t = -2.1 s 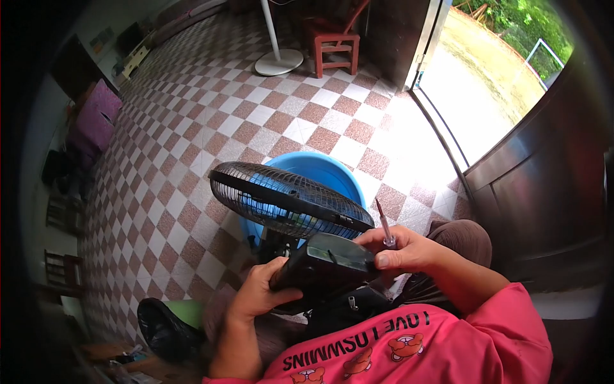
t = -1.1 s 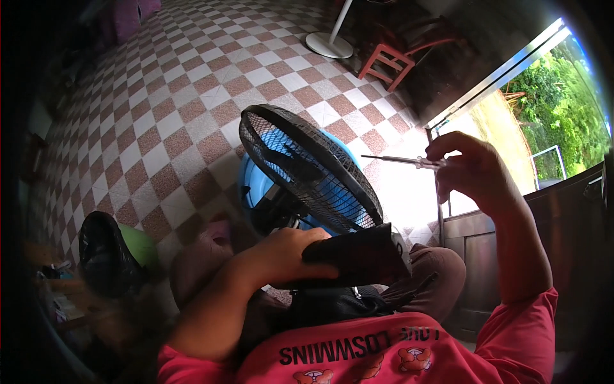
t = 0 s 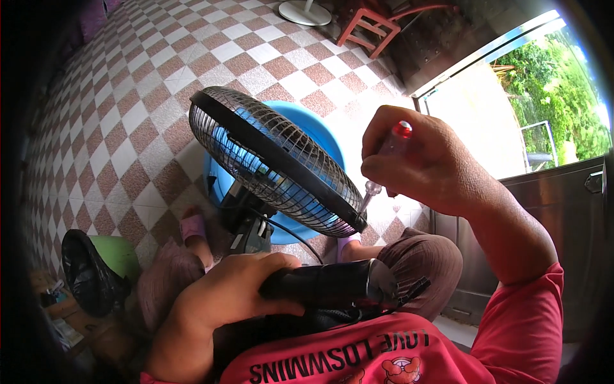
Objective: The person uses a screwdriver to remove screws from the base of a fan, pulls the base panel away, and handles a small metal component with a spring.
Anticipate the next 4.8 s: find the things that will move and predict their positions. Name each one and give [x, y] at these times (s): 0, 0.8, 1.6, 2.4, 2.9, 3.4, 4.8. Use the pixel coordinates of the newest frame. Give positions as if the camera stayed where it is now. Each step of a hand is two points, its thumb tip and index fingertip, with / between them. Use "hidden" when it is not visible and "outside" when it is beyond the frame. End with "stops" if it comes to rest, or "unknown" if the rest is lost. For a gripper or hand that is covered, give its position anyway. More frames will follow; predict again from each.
black electric fan: [269, 190] [267, 193] [254, 171] [247, 155] [247, 156] [251, 158] [291, 194]
clear screwdriver with red cap: [384, 165] [341, 178] [300, 197] hidden hidden hidden hidden
left hand: [295, 310]/[300, 266] [292, 317]/[293, 271] [296, 311]/[297, 269] [288, 311]/[295, 264] [286, 310]/[293, 264] [287, 309]/[291, 263] [304, 287]/[299, 246]
right hand: [367, 168]/[372, 159] [337, 191]/[334, 179] [342, 208]/[314, 198] [306, 207]/[291, 200] [278, 204]/[284, 214] [304, 212]/[304, 211] [407, 172]/[387, 180]

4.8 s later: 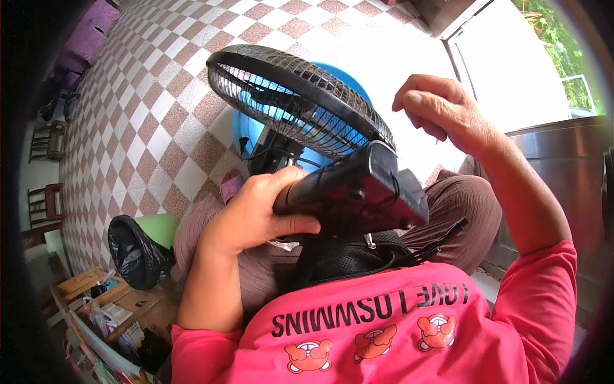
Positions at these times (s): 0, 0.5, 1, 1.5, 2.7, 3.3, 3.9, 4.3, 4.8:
black electric fan: [297, 134] [292, 139] [292, 134] [300, 133] [296, 136] [279, 125] [289, 123] [295, 121] [297, 121]
left hand: [318, 228]/[312, 187] [333, 202]/[327, 164] [261, 102]/[286, 124] [291, 136]/[281, 154] [300, 160]/[299, 171] [290, 162]/[289, 169] [300, 154]/[292, 153] [300, 158]/[287, 158] [305, 157]/[295, 159]
right hand: [410, 93]/[397, 108] [400, 213]/[392, 148] [401, 190]/[396, 150] [402, 199]/[397, 158] [413, 233]/[409, 177] [430, 245]/[413, 178] [433, 209]/[422, 171] [427, 208]/[416, 173] [424, 96]/[411, 95]

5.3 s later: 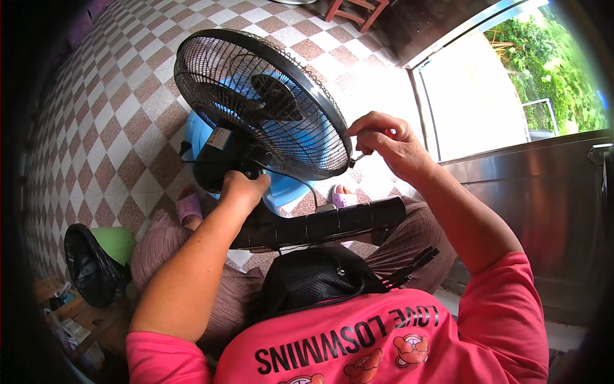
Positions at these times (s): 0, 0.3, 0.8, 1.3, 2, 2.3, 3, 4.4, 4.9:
right hand: [363, 137]/[350, 135] [357, 137]/[346, 137] [350, 150]/[345, 148] [374, 152]/[372, 146] [373, 144]/[369, 144] [372, 141]/[366, 141] [372, 144]/[369, 144] [365, 145]/[369, 145] [364, 143]/[370, 143]

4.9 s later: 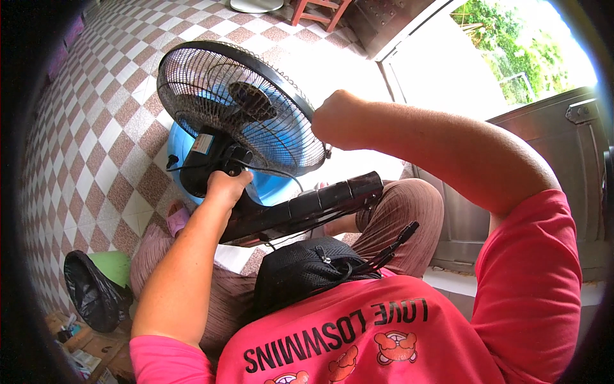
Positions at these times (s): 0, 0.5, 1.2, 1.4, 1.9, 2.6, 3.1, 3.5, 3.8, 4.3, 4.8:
left hand: [253, 173]/[237, 177] [252, 174]/[239, 175] [250, 175]/[237, 175] [250, 174]/[236, 176] [249, 174]/[239, 174] [249, 173]/[239, 174] [248, 177]/[237, 179] [248, 176]/[234, 177] [254, 173]/[242, 181] [238, 158]/[247, 167] [242, 162]/[252, 172]
right hand: [337, 134]/[343, 133] [340, 137]/[337, 134] [340, 138]/[344, 138] [341, 138]/[344, 138] [336, 149]/[340, 146] [337, 153]/[340, 150] [334, 156]/[337, 156] [337, 161]/[337, 160] [344, 158]/[338, 152] [339, 149]/[337, 150] [349, 142]/[349, 142]

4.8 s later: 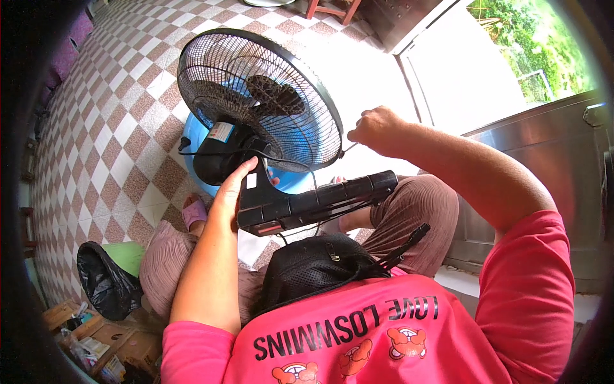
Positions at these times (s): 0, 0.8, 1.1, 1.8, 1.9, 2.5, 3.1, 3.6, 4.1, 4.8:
left hand: [256, 156]/[266, 166] [241, 150]/[265, 164] [240, 150]/[264, 163] [248, 156]/[269, 161] stops
right hand: [365, 137]/[364, 138] [359, 139]/[362, 140] [359, 139]/[361, 140] [357, 148]/[357, 147] [358, 149]/[359, 147] [357, 150]/[356, 146] [362, 148]/[362, 145] [357, 148]/[357, 147] stops

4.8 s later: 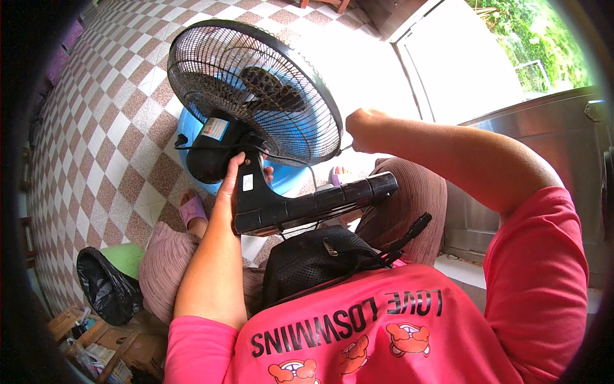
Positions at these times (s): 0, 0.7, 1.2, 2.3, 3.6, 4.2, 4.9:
right hand: [358, 144]/[360, 139] [369, 141]/[379, 142] [368, 137]/[364, 133] [355, 144]/[350, 138] [357, 140]/[359, 141] [353, 142]/[354, 143] [360, 143]/[360, 142]

